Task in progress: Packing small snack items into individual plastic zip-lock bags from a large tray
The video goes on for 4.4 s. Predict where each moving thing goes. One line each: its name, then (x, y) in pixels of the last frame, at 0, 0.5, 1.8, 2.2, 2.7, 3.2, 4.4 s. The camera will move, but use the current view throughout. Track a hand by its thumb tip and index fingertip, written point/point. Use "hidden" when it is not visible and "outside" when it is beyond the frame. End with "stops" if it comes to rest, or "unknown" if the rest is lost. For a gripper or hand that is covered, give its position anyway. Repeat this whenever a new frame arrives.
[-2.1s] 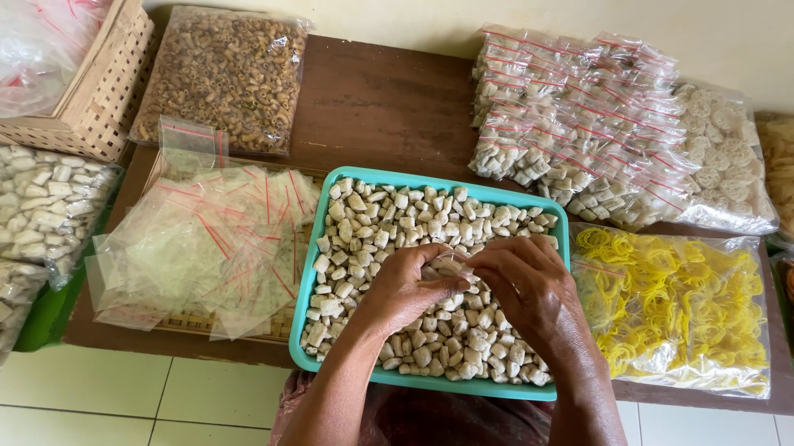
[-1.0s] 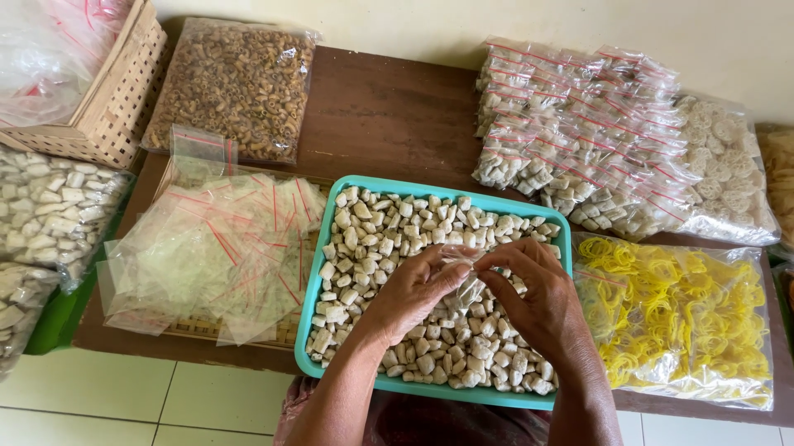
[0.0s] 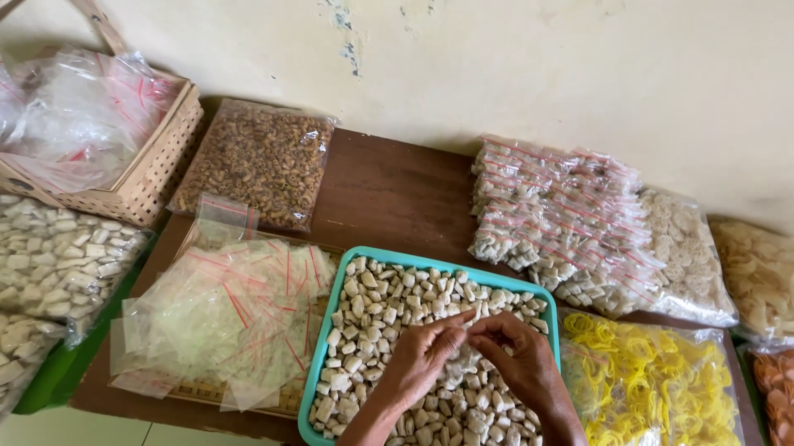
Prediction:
small zip-lock snack bag: (462, 357) (478, 152) (466, 149) stops
left hand: (460, 334)/(473, 315) (444, 313)/(444, 292) (381, 305)/(393, 287) (233, 317)/(205, 279) (235, 321)/(221, 287) (301, 296)/(280, 259) (373, 389)/(362, 385)
right hand: (473, 345)/(474, 344) (506, 149)/(512, 146) (496, 320)/(487, 304) (543, 440)/(537, 427) outside outside outside/(523, 419)

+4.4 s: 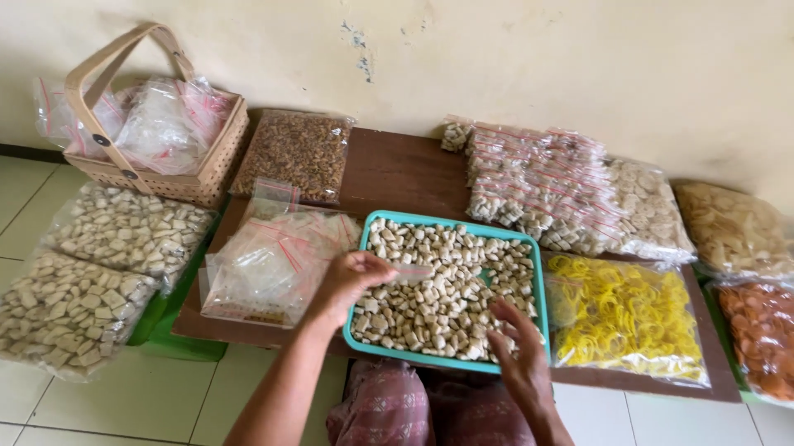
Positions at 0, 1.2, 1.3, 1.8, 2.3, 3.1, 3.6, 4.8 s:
small zip-lock snack bag: (407, 273) (461, 346) (453, 350) (441, 339) (434, 331) (378, 232) (439, 244) (445, 252)
left hand: (393, 273)/(386, 271) (461, 347)/(453, 343) (462, 347)/(453, 346) (427, 340)/(421, 343) (428, 331)/(424, 316) (367, 241)/(370, 237) (425, 246)/(430, 244) (435, 260)/(444, 252)
right hand: (485, 332)/(499, 301) (473, 361)/(476, 352) (468, 360)/(472, 353) (460, 345)/(431, 333) (437, 328)/(434, 330) (380, 273)/(383, 259) (459, 254)/(461, 249) (453, 240)/(445, 256)

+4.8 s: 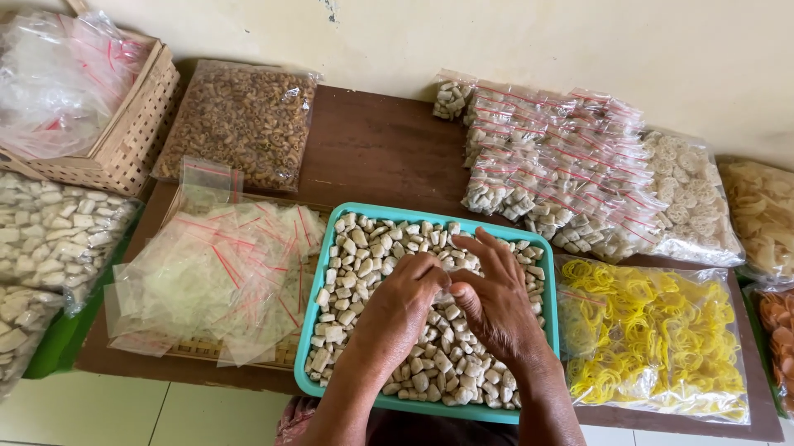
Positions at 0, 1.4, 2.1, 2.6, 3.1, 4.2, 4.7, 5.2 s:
small zip-lock snack bag: (444, 287) (462, 286) (450, 283) (449, 285) (452, 290) (450, 278) (437, 274) (441, 282)
left hand: (430, 292)/(442, 283) (432, 300)/(451, 295) (423, 297)/(438, 291) (461, 316)/(447, 261) (456, 318)/(458, 283) (452, 302)/(456, 283) (446, 299)/(447, 271) (448, 310)/(444, 290)
right hand: (456, 289)/(443, 289) (568, 253)/(535, 252) (479, 284)/(462, 271) (471, 288)/(468, 282) (476, 296)/(468, 291) (480, 293)/(475, 260) (447, 336)/(455, 326) (481, 295)/(481, 284)

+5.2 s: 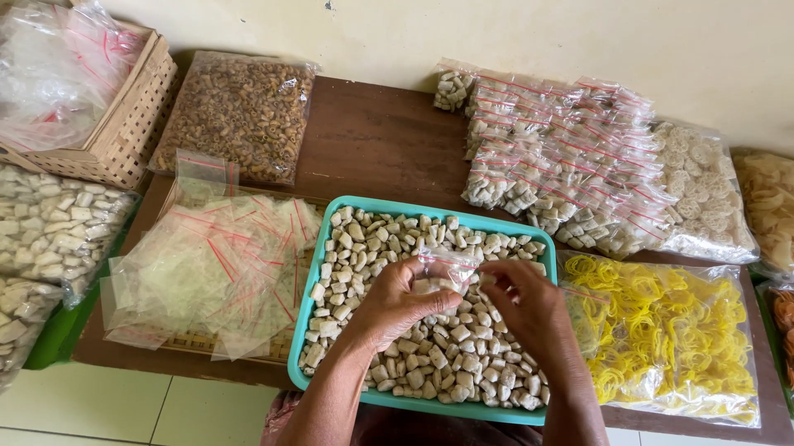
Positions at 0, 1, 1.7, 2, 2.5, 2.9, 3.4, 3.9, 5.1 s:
small zip-lock snack bag: (443, 274) (451, 290) (450, 288) (446, 290) (451, 306) (447, 306) (450, 300) (429, 262) (457, 289)
left hand: (450, 303)/(446, 283) (459, 318)/(462, 297) (457, 309)/(462, 290) (458, 314)/(466, 281) (450, 293)/(469, 276) (450, 276)/(473, 267) (449, 273)/(473, 258) (438, 278)/(438, 249) (459, 313)/(460, 289)
right hand: (486, 288)/(485, 276) (469, 302)/(474, 278) (468, 307)/(478, 299) (464, 305)/(468, 295) (473, 296)/(462, 288) (465, 301)/(467, 294) (461, 307)/(463, 300) (503, 299)/(494, 277) (489, 293)/(482, 278)

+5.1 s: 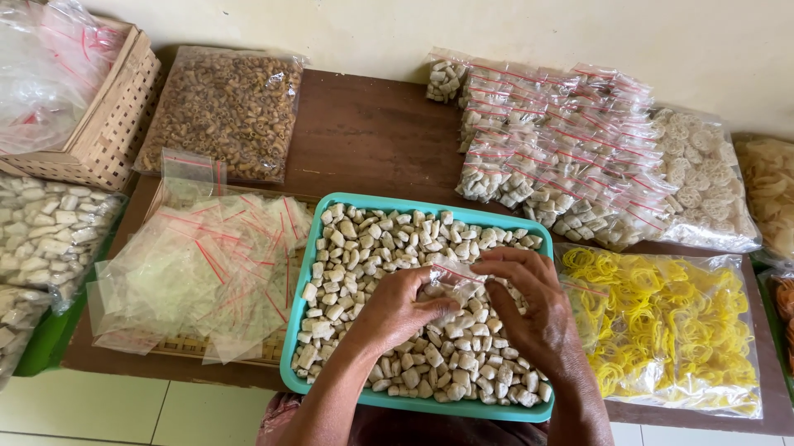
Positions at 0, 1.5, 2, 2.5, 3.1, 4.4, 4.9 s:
right hand: (485, 288)/(477, 273) (469, 290)/(472, 265) (459, 300)/(464, 288) (469, 294)/(465, 298) (474, 296)/(458, 288) (470, 288)/(478, 275) (467, 292)/(464, 280)

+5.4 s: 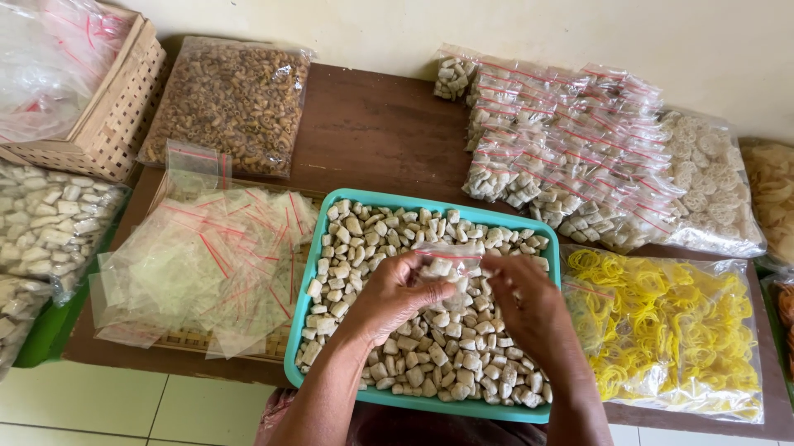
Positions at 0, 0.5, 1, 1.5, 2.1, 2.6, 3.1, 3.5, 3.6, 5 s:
small zip-lock snack bag: (444, 273) (443, 271) (449, 282) (445, 290) (450, 296) (449, 278) (439, 273) (456, 285) (456, 287) (452, 298)
left hand: (447, 291)/(449, 270) (447, 287)/(447, 266) (456, 303)/(458, 286) (456, 301)/(454, 285) (447, 269)/(472, 263) (444, 270)/(457, 264) (431, 268)/(438, 249) (449, 285)/(454, 271) (456, 290)/(459, 275) (452, 280)/(458, 272)
right hand: (494, 278)/(483, 268) (463, 311)/(466, 309) (477, 281)/(487, 271) (467, 302)/(461, 271) (476, 292)/(471, 275) (500, 275)/(497, 251) (451, 319)/(457, 308) (491, 283)/(495, 271) (484, 287)/(485, 274) (474, 291)/(473, 274)

